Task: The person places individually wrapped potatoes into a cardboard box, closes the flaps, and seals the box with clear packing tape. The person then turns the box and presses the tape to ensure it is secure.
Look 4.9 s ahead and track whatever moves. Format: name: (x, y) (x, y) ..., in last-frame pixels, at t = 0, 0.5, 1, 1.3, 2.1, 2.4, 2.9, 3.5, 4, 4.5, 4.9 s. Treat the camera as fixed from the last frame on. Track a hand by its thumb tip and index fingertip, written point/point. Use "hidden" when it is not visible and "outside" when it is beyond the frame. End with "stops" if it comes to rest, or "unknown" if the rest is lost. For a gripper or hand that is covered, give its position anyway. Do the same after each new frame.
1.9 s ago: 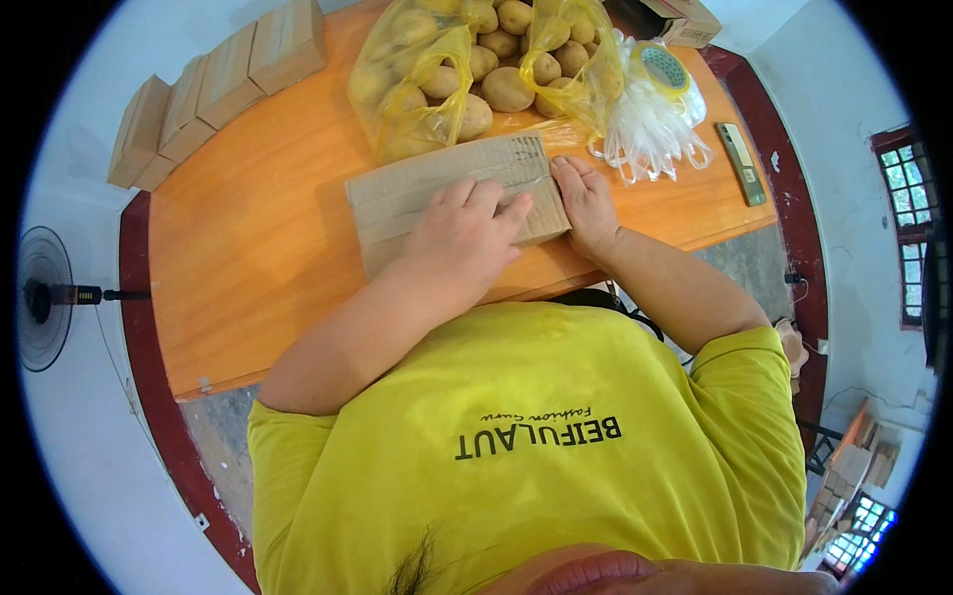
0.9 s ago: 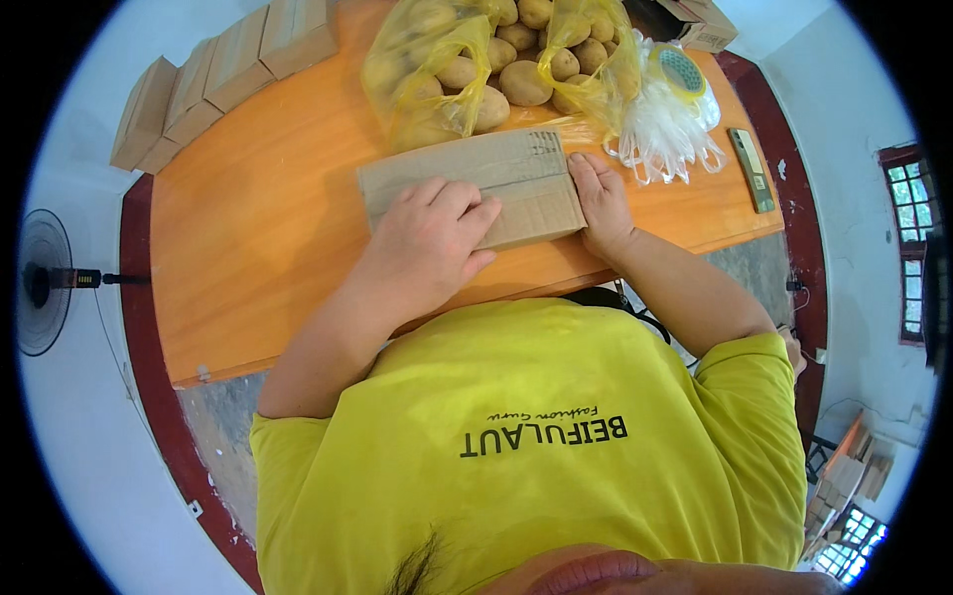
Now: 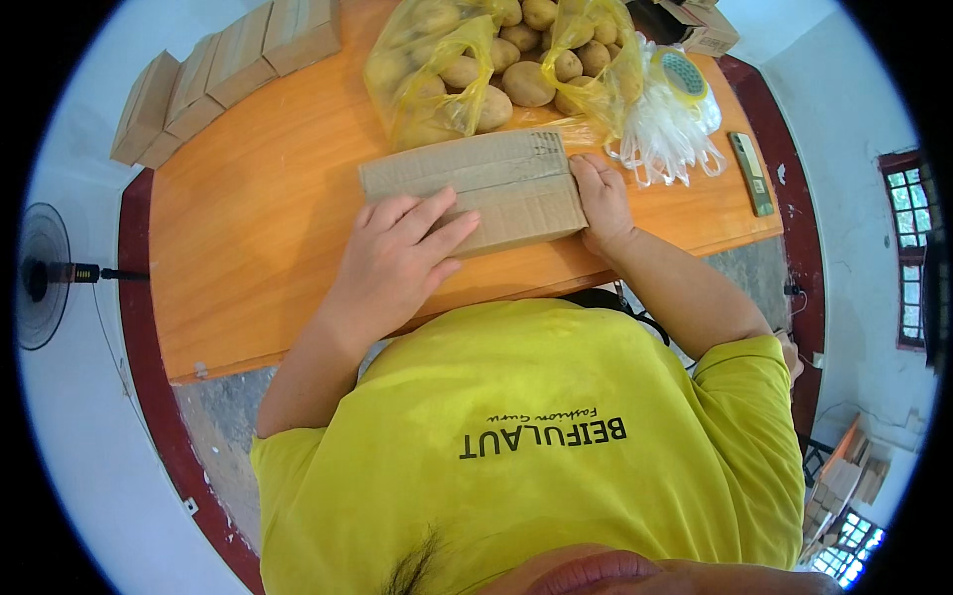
left hand: (446, 268)/(470, 220) (445, 267)/(456, 217) (426, 271)/(431, 225) (426, 271)/(432, 220) (416, 271)/(406, 225) (412, 272)/(396, 230) (410, 271)/(389, 236) (407, 267)/(387, 230) (408, 240)/(387, 194) (411, 229)/(395, 196) (421, 193)/(410, 184)

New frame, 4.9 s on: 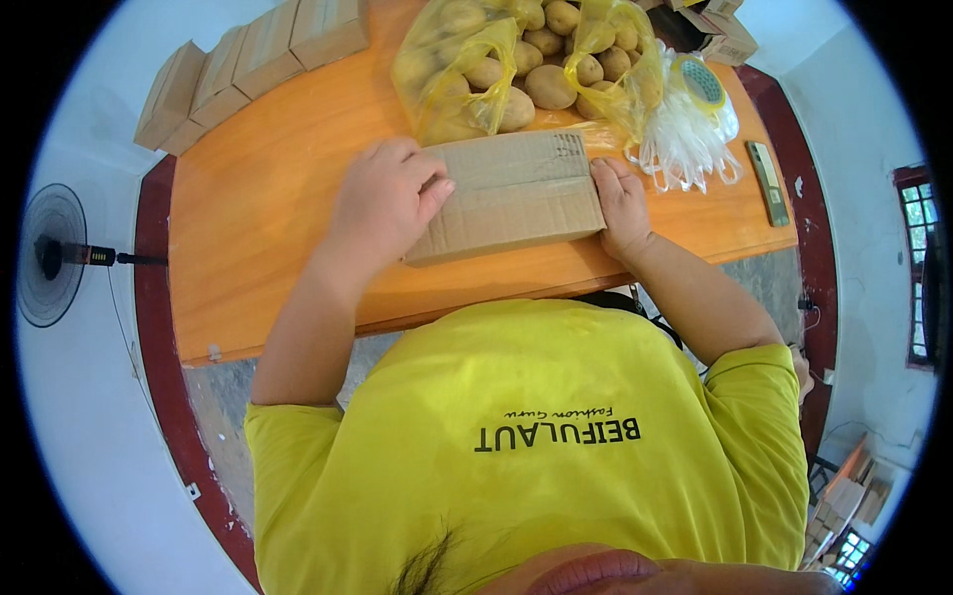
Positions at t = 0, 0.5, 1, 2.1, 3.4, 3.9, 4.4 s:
left hand: (444, 188)/(435, 178) (483, 177)/(453, 158) (515, 168)/(477, 148) (568, 163)/(535, 144) (562, 148)/(531, 139) (446, 178)/(445, 138) (399, 226)/(396, 192)
right hand: (592, 162)/(580, 180) (590, 161)/(577, 177) (588, 161)/(574, 175) (586, 164)/(574, 177) (589, 162)/(575, 174) (588, 163)/(575, 177) (602, 157)/(585, 161)

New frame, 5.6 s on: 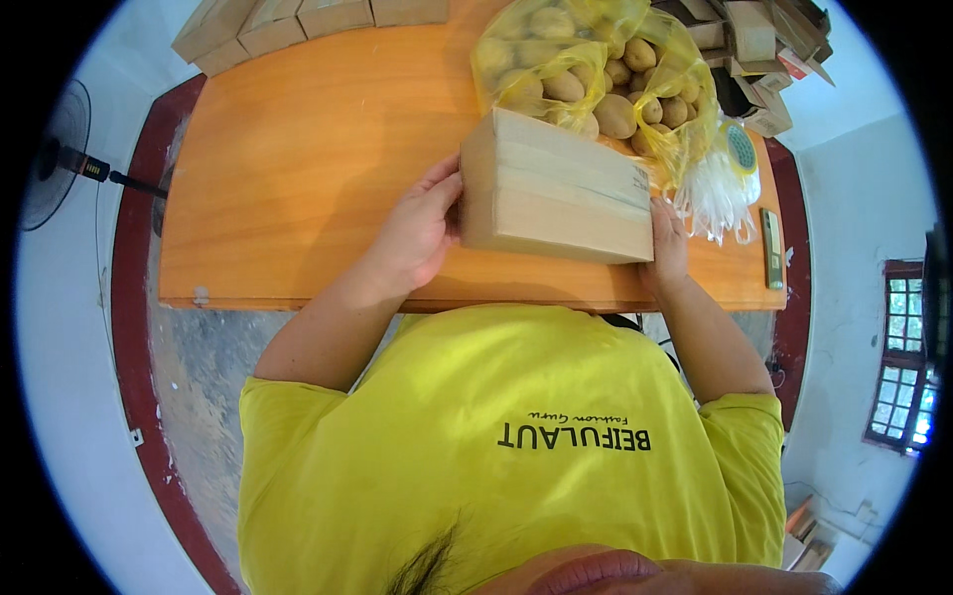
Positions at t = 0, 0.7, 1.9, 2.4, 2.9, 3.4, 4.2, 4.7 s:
taped brown cardboard box: (557, 190) (546, 197) (541, 200) (542, 198) (543, 197) (544, 196) (540, 196) (664, 179)
left hand: (461, 171)/(480, 152) (442, 176)/(454, 169) (516, 255)/(541, 192) (557, 259)/(591, 199) (580, 256)/(611, 197) (575, 258)/(620, 217) (595, 252)/(631, 190) (681, 260)/(729, 181)
right hand: (653, 201)/(636, 197) (638, 197)/(620, 201) (622, 195)/(608, 195) (622, 195)/(606, 196) (624, 193)/(611, 197) (620, 195)/(607, 197) (619, 192)/(604, 191) (708, 148)/(696, 166)

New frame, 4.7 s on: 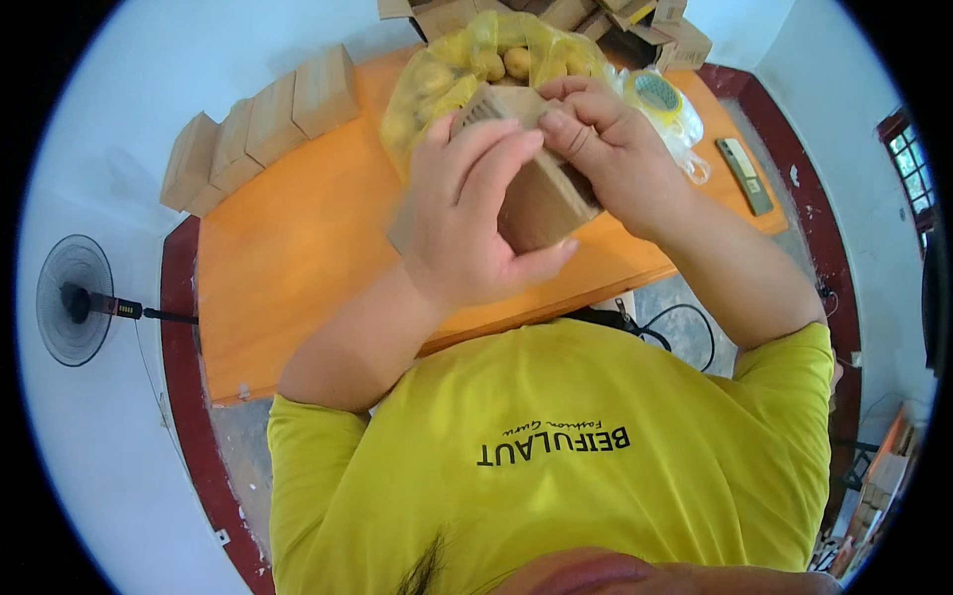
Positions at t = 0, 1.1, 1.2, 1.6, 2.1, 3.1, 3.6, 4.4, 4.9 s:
taped brown cardboard box: (503, 176) (478, 249) (479, 249) (466, 256) (449, 260) (459, 239) (469, 241) stops
left hand: (563, 236)/(538, 145) (524, 323)/(481, 287) (514, 320)/(473, 287) (482, 325)/(470, 285) (482, 326)/(454, 293) (439, 313)/(447, 277) (481, 321)/(467, 266) (477, 329)/(469, 279) (464, 317)/(467, 276)
right hand: (536, 124)/(552, 143) (474, 242)/(458, 139) (475, 238)/(440, 156) (447, 232)/(408, 186) (414, 229)/(396, 190) (425, 218)/(458, 167) (440, 187)/(450, 168) (480, 217)/(464, 178) (467, 207)/(459, 168)

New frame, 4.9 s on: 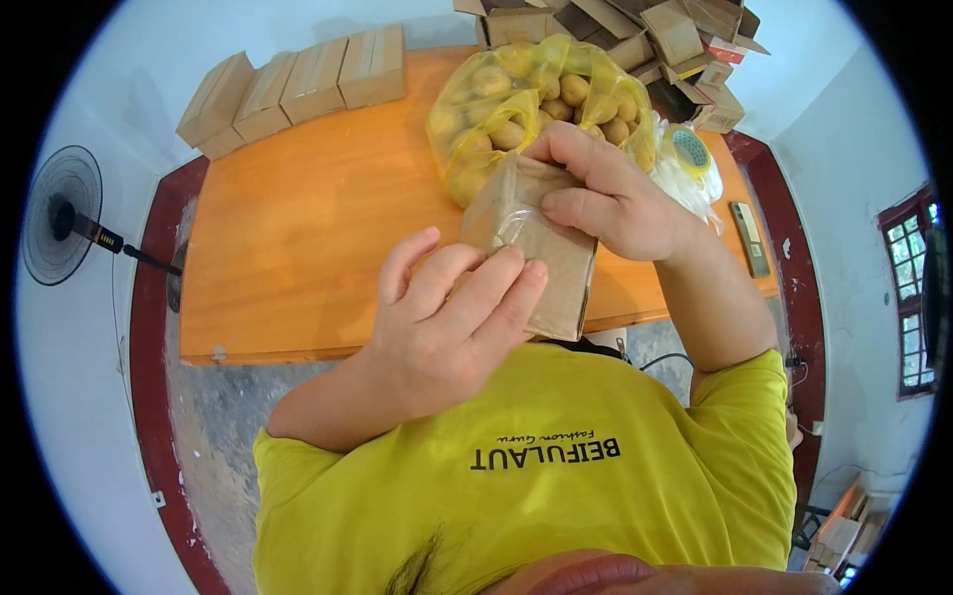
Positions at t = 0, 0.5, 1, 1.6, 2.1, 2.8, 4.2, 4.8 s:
taped brown cardboard box: (530, 245) (532, 241) (534, 234) (534, 250) (523, 240) (533, 230) (469, 224) (403, 202)
left hand: (508, 317)/(527, 276) (527, 327)/(529, 268) (511, 318)/(534, 260) (533, 351)/(516, 210) (516, 336)/(505, 215) (525, 322)/(505, 213) (494, 255)/(454, 135) (367, 219)/(351, 168)
right hand: (539, 210)/(531, 172) (533, 207)/(533, 162) (533, 193)/(537, 167) (519, 219)/(535, 173) (533, 199)/(528, 169) (565, 239)/(532, 233) (504, 215)/(454, 189) (414, 304)/(381, 198)

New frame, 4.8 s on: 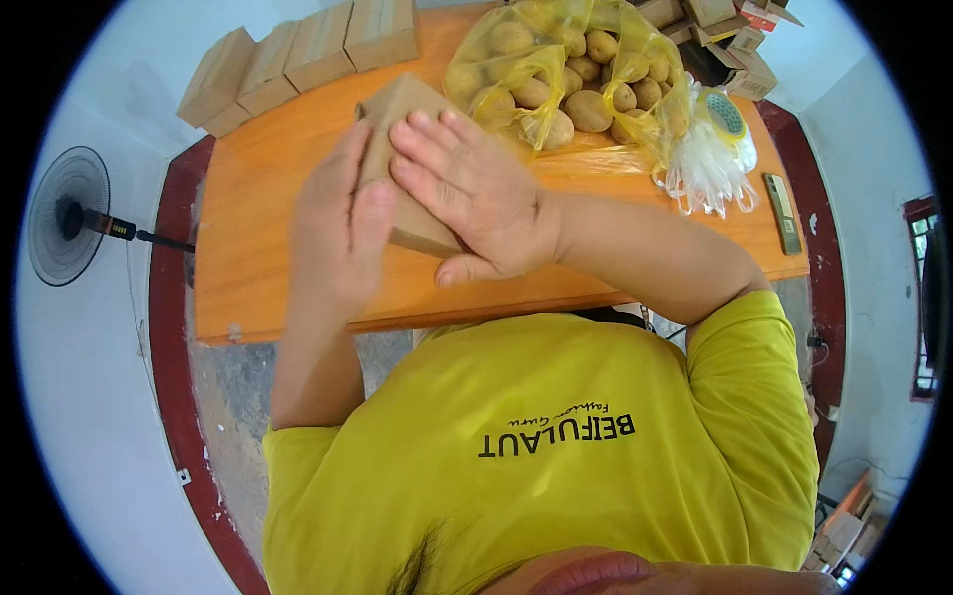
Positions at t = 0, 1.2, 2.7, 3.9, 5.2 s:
taped brown cardboard box: (420, 167) (526, 218) (519, 219) (521, 226) (523, 215)
left hand: (380, 187)/(360, 132) (442, 211)/(440, 186) (448, 214)/(444, 184) (449, 214)/(444, 188) (427, 207)/(433, 185)
right hand: (434, 278)/(394, 163) (602, 290)/(561, 231) (574, 238)/(548, 208) (472, 218)/(447, 194) (596, 284)/(577, 201)

